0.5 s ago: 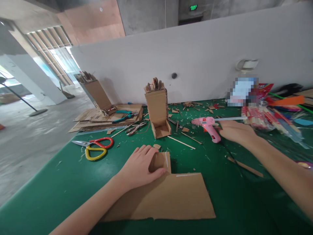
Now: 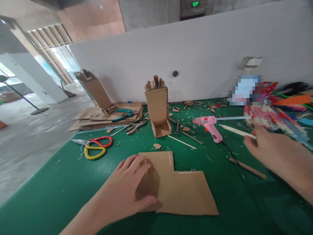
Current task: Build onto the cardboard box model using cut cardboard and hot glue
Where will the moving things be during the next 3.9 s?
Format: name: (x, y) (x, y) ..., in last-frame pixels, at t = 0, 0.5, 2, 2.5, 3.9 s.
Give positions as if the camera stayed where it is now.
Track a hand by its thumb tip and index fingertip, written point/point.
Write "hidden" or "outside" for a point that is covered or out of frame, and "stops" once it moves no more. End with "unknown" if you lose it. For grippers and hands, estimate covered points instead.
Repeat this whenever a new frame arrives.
T-shaped cut cardboard piece: (161, 185) (176, 183) (180, 180) (182, 181) (190, 187)
white marker pen: (240, 133) (227, 152) (180, 153) (178, 155) (177, 163)
left hand: (153, 197)/(152, 170) (171, 208)/(167, 167) (181, 203)/(178, 177) (184, 204)/(179, 179) outside/(188, 204)
right hand: (248, 138)/(252, 143) (240, 147)/(233, 147) (167, 153)/(172, 156) (168, 154)/(173, 158) (167, 160)/(170, 164)

